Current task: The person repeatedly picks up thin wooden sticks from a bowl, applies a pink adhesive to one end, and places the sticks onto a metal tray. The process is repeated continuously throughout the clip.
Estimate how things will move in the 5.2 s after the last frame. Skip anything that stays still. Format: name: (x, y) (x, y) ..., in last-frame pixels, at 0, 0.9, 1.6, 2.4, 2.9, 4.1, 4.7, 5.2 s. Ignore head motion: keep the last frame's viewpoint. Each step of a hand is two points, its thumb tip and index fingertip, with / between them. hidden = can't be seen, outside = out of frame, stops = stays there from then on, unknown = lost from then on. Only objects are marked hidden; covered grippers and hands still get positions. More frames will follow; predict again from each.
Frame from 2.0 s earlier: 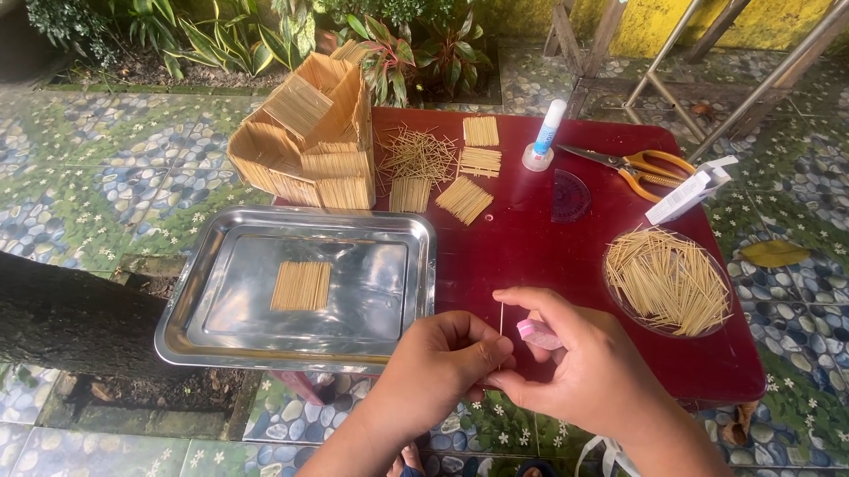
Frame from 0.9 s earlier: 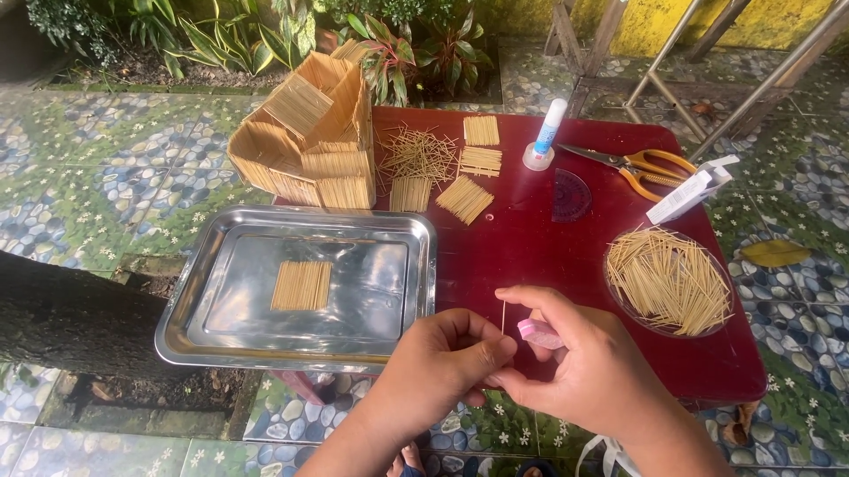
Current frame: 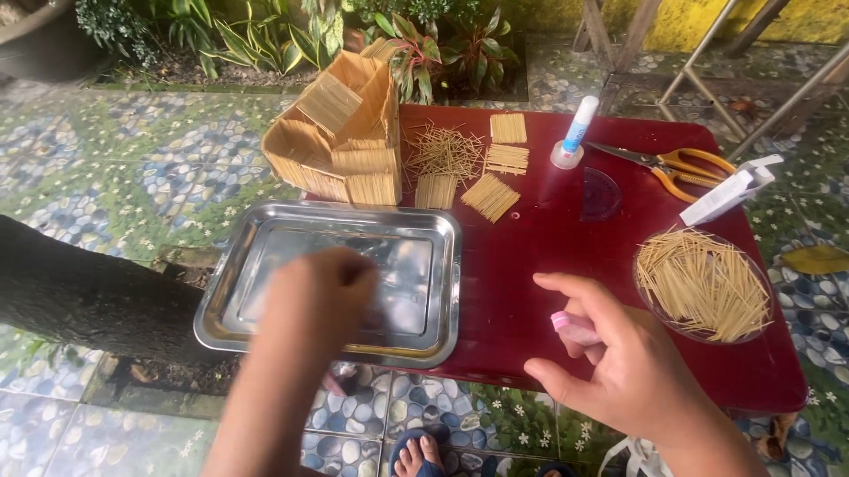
small pink glue tube: (573, 327) (590, 321) (713, 281) (718, 283) (671, 282) (575, 309) (552, 335) (557, 341)
thin wooden stick: hidden hidden hidden hidden (621, 272) (528, 318) (540, 316) (546, 326)
left hand: (363, 285)/(372, 300) (299, 277)/(308, 285) (537, 362)/(543, 359) (532, 362)/(538, 359) (540, 345)/(547, 336) (535, 335)/(528, 337) (545, 353)/(533, 349) (549, 361)/(538, 366)
right hand: (534, 367)/(542, 285) (557, 340)/(558, 282) (678, 290)/(709, 288) (693, 294)/(716, 290) (627, 292)/(627, 318) (572, 301)/(558, 331) (552, 336)/(557, 367) (551, 335)/(553, 367)

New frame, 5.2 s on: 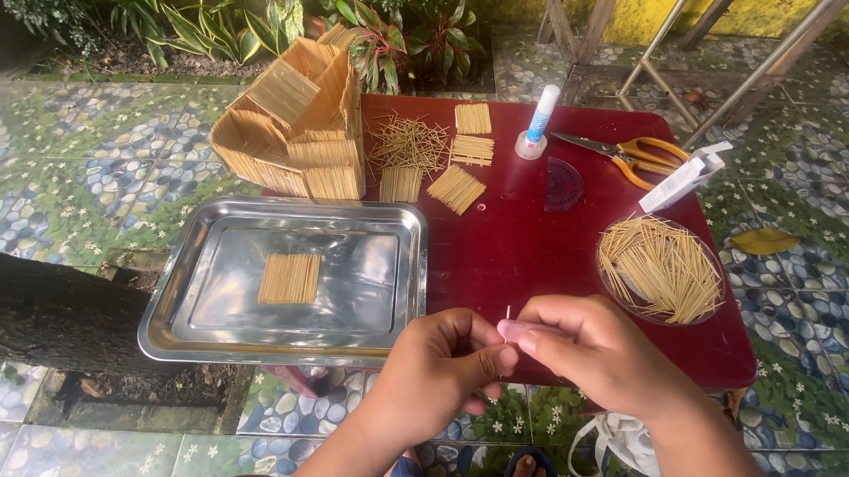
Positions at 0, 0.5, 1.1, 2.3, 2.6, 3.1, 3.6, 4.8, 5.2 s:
small pink glue tube: (519, 331) (530, 292) (535, 306) (526, 297) (519, 314) (547, 294) (539, 328) stops
thin wooden stick: (508, 317) (503, 330) (505, 324) (500, 331) (500, 333) (495, 337) (494, 333) stops
left hand: (512, 351)/(501, 357) (505, 349)/(503, 361) (499, 333)/(495, 353) (500, 347)/(499, 362) (501, 346)/(500, 363) (492, 342)/(504, 358) (495, 334)/(505, 350) (500, 340)/(502, 356) (506, 346)/(498, 360)
right hand: (513, 326)/(515, 357) (525, 302)/(520, 326) (535, 313)/(509, 311) (517, 306)/(523, 340) (513, 313)/(527, 350) (536, 302)/(533, 314) (492, 382)/(488, 299) stops

